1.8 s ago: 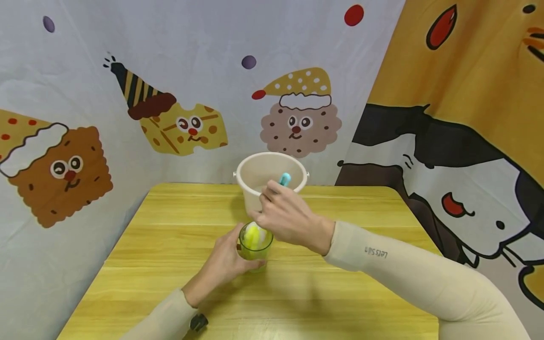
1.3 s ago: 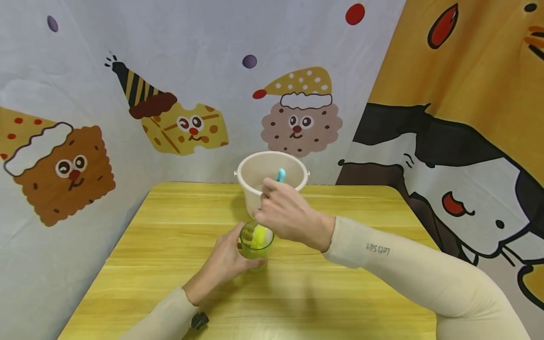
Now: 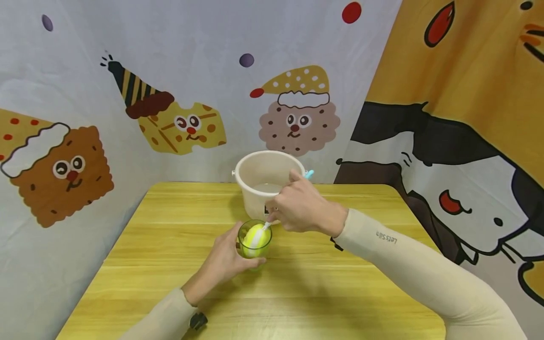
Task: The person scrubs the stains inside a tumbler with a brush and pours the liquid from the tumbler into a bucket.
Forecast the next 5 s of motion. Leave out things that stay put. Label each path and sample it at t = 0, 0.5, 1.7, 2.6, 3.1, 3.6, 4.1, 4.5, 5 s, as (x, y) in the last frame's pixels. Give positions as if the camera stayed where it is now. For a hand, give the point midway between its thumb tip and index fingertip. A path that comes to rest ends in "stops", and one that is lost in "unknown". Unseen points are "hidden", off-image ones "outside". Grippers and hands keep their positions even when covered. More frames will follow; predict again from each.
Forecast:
yellow sponge brush with blue handle: (276, 214) (281, 213) (298, 210) (312, 218) (324, 232) (325, 242) stops
right hand: (272, 221) (277, 216) (300, 211) (322, 226) (330, 239) (330, 247) (329, 247) (324, 224) (309, 185)

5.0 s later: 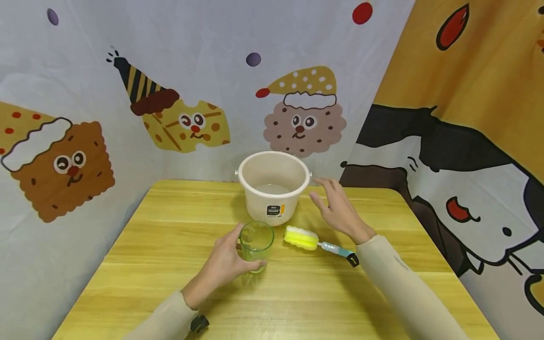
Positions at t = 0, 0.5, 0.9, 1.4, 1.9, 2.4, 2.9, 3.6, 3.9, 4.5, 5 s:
green translucent tumbler: (256, 246) (256, 246) (256, 246) (256, 246) (256, 246) (255, 236) (245, 204) (245, 170) (245, 162) (247, 155) (248, 156)
left hand: (262, 247) (261, 248) (261, 248) (261, 248) (262, 248) (262, 235) (251, 204) (245, 172) (244, 165) (247, 156) (250, 155)
right hand: (314, 187) (299, 171) (290, 169) (292, 169) stops

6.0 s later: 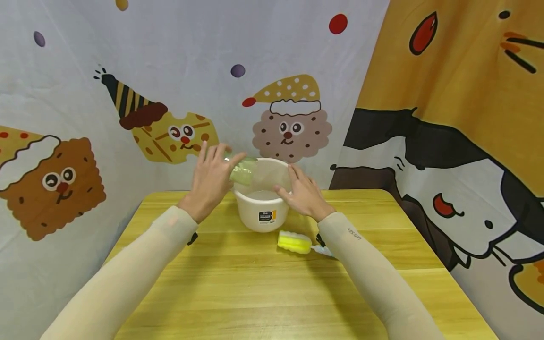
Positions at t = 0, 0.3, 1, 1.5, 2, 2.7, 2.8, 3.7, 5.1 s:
green translucent tumbler: (240, 170) (239, 171) (236, 174) (228, 179) (225, 190) (220, 209) (220, 212) (222, 237) (249, 247)
left hand: (240, 168) (239, 169) (238, 173) (230, 179) (225, 192) (220, 213) (220, 216) (224, 236) (251, 248)

